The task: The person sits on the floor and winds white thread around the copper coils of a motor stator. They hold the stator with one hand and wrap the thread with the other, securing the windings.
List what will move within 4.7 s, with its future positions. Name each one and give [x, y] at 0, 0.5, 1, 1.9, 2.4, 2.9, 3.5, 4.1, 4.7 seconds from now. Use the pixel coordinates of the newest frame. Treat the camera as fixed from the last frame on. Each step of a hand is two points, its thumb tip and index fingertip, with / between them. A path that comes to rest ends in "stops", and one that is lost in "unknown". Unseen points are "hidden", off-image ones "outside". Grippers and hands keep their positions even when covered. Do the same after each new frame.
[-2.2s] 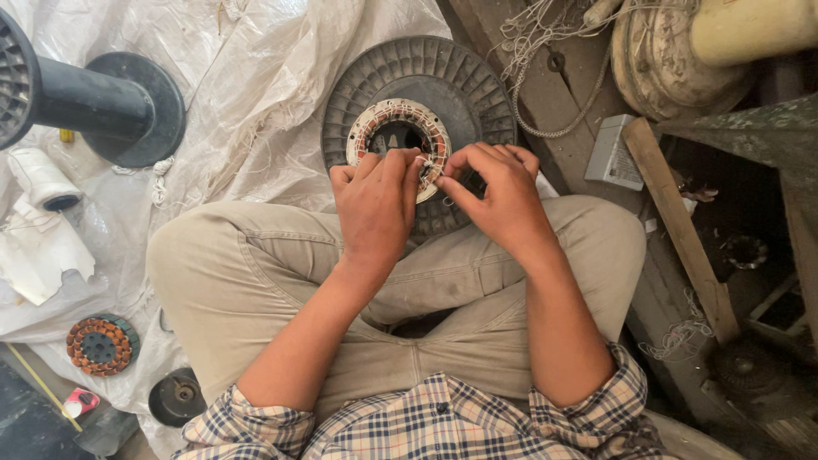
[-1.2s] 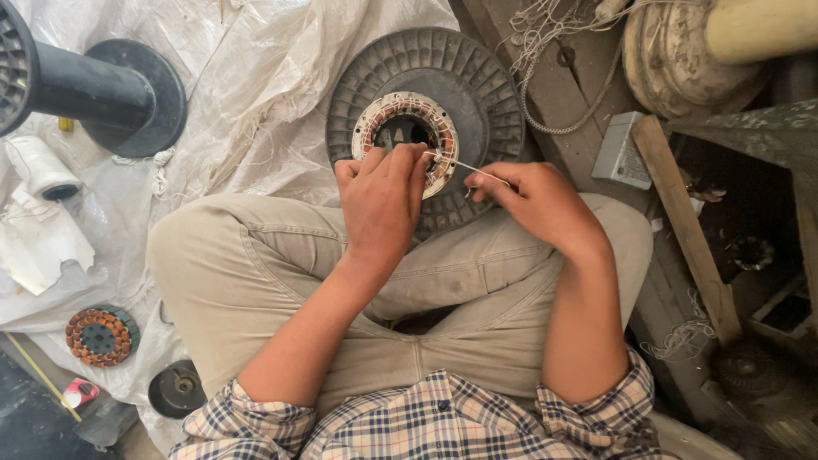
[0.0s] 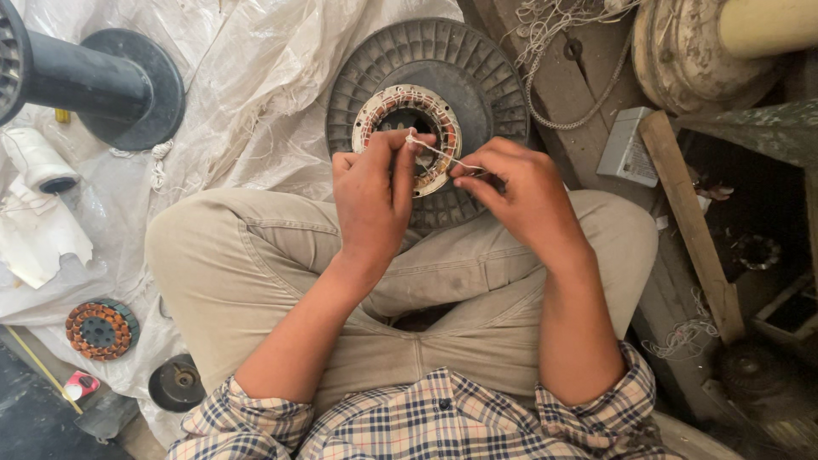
length of white thread: [440, 152] [435, 151] [430, 162] [429, 137] [425, 131] [426, 134] [426, 147] [455, 180] [460, 178]
left hand: [413, 146]/[415, 139] [406, 144]/[407, 146] [410, 142]/[411, 145] [414, 142]/[412, 146] [411, 141]/[411, 139] [411, 146]/[410, 143] [409, 147]/[409, 144] [413, 150]/[413, 132] [438, 176]/[433, 158]
right hand: [458, 183]/[458, 167] [448, 182]/[464, 159] [441, 178]/[454, 165] [436, 169]/[430, 153] [445, 135]/[441, 142] [433, 166]/[426, 152] [470, 161]/[460, 157] [568, 146]/[564, 127] [481, 179]/[489, 154]

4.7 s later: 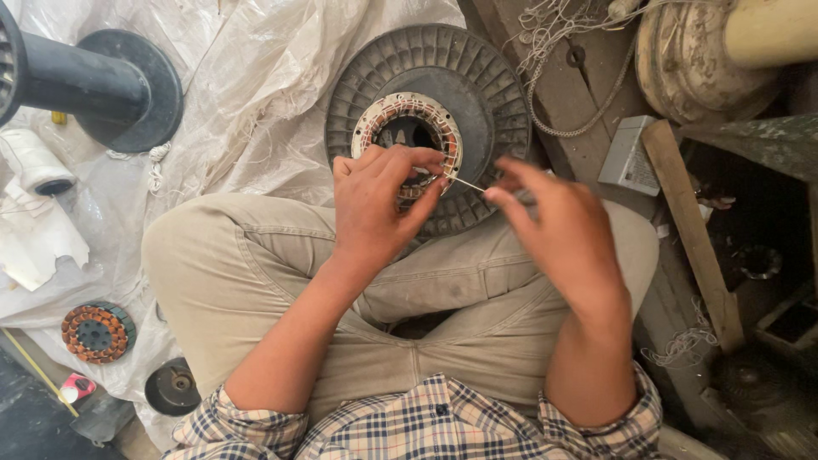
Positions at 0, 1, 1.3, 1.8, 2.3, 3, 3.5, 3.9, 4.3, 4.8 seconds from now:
white motor stator with copper coils: [406, 146] [404, 148] [406, 147] [406, 146] [406, 144] [409, 144] [409, 141] [412, 138] [411, 136] [414, 131]
length of white thread: [465, 183] [465, 171] [455, 165] [453, 173] [456, 163] [453, 175] [452, 182] [452, 181] [479, 169] [474, 164]
left hand: [444, 181]/[439, 163] [439, 165]/[431, 155] [434, 166]/[427, 140] [440, 164]/[434, 152] [440, 168]/[431, 147] [447, 184]/[439, 162] [449, 183]/[442, 161] [450, 179]/[441, 165] stops
right hand: [487, 185]/[495, 159] [447, 170]/[455, 161] [461, 165]/[471, 158] [449, 179]/[458, 170] [464, 159]/[475, 154] [467, 176]/[475, 186] [464, 182]/[471, 204] [466, 183]/[476, 206] [512, 155]/[513, 180] [492, 160]/[506, 155]

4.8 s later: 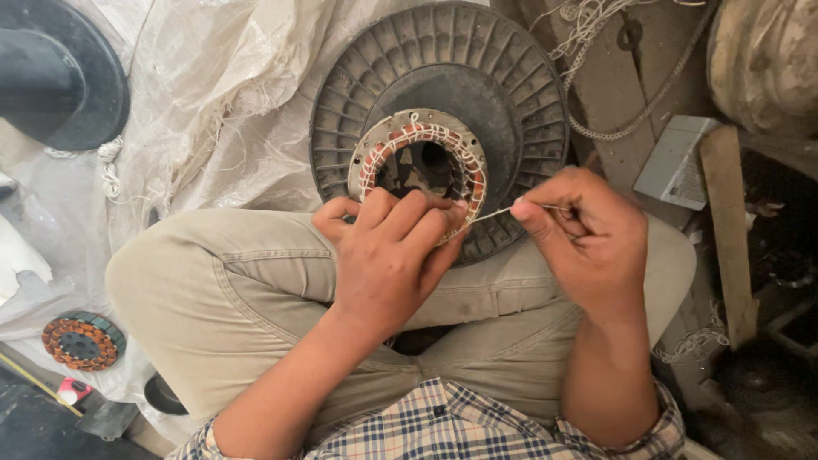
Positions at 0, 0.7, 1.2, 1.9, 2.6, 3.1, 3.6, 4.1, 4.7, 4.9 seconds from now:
white motor stator with copper coils: [418, 176] [422, 173] [422, 192] [416, 213] [415, 205] stops
length of white thread: [491, 215] [479, 204] [476, 199] [497, 224] [479, 210] [477, 211] [476, 208] [439, 210] [438, 219] [443, 220]
left hand: [461, 232]/[452, 223] [461, 231]/[465, 226] [487, 233]/[467, 218] [439, 225]/[430, 231] [439, 214]/[432, 218] [441, 214]/[432, 216] [439, 213]/[432, 216] [427, 217]/[419, 212] stops
right hand: [513, 212]/[532, 206] [467, 164]/[512, 184] [469, 165]/[523, 188] [558, 220]/[527, 206] [489, 258]/[500, 252] [481, 270]/[492, 262] [481, 248]/[494, 241] [449, 245]/[469, 241] [423, 259]/[457, 228] [435, 261]/[474, 214]

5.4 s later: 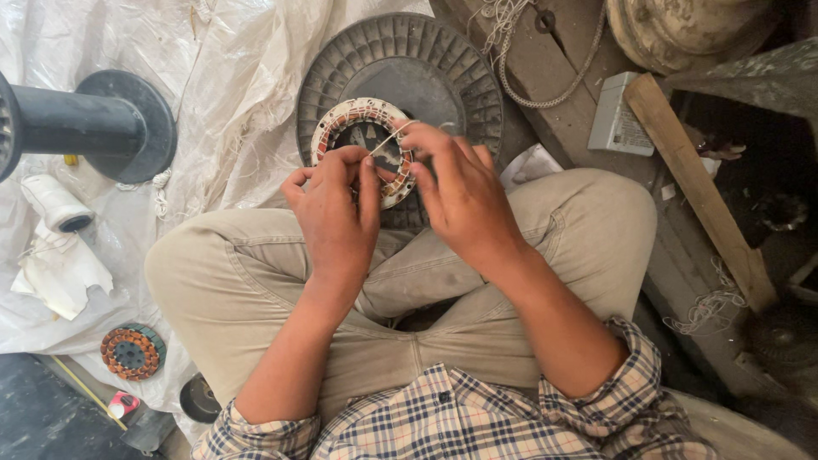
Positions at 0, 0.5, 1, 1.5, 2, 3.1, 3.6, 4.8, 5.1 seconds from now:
length of white thread: [389, 138] [391, 153] [410, 186] [407, 185] [407, 190] [419, 186] [396, 166] [405, 143] [388, 164]
left hand: [371, 163]/[366, 158] [374, 166]/[372, 161] [385, 172]/[385, 170] [392, 171]/[393, 167] [387, 186]/[396, 170] [393, 187]/[395, 176] [406, 192]/[394, 179] [382, 164]/[374, 166] [382, 164]/[372, 172]
right hand: [409, 173]/[407, 142] [394, 171]/[404, 164] [427, 181]/[439, 158] [421, 191]/[432, 194] [422, 195]/[453, 206] [435, 183]/[475, 211] [406, 153]/[465, 166] [470, 96]/[451, 100] [420, 186]/[404, 180]

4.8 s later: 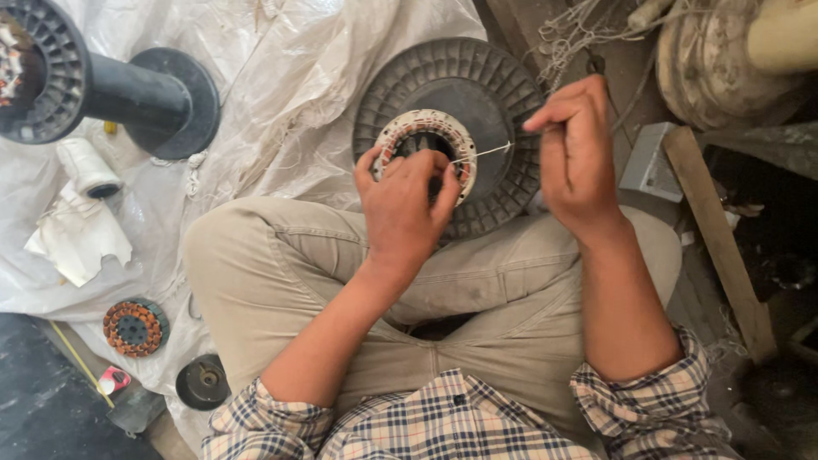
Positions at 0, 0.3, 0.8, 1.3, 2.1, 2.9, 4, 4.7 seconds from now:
length of white thread: [481, 153] [460, 171] [478, 162] [473, 156] [466, 158] [460, 161] [453, 174] [461, 161]
right hand: [550, 118]/[534, 119] [489, 195]/[477, 187] [504, 206]/[510, 193] [520, 193]/[493, 172] [473, 194]/[486, 173] [489, 175]/[490, 165] [468, 196]/[466, 174] [461, 184]/[471, 174]

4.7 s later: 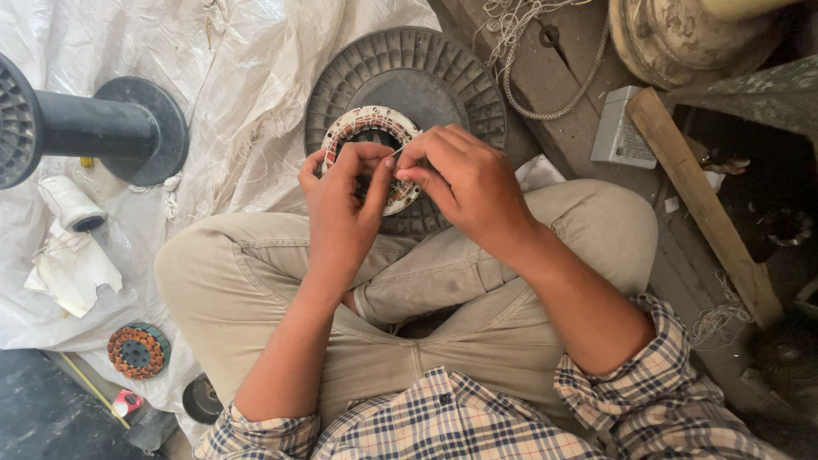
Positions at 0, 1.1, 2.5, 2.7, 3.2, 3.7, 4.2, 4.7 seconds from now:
length of white thread: [401, 149] [390, 178] [422, 172] [417, 175] [411, 165] [416, 170] stops
left hand: [390, 164]/[386, 157] [396, 176]/[392, 161] [405, 177]/[397, 177] [401, 174]/[391, 178] [381, 165]/[382, 179] [394, 165]/[392, 168] [390, 171]/[397, 169] [389, 171]/[386, 172]
right hand: [400, 174]/[410, 162] [404, 165]/[407, 155] [435, 181]/[429, 155] [432, 183]/[430, 157] [422, 172]/[425, 154] [426, 176]/[434, 164] [427, 176]/[437, 166] [430, 174]/[432, 155]

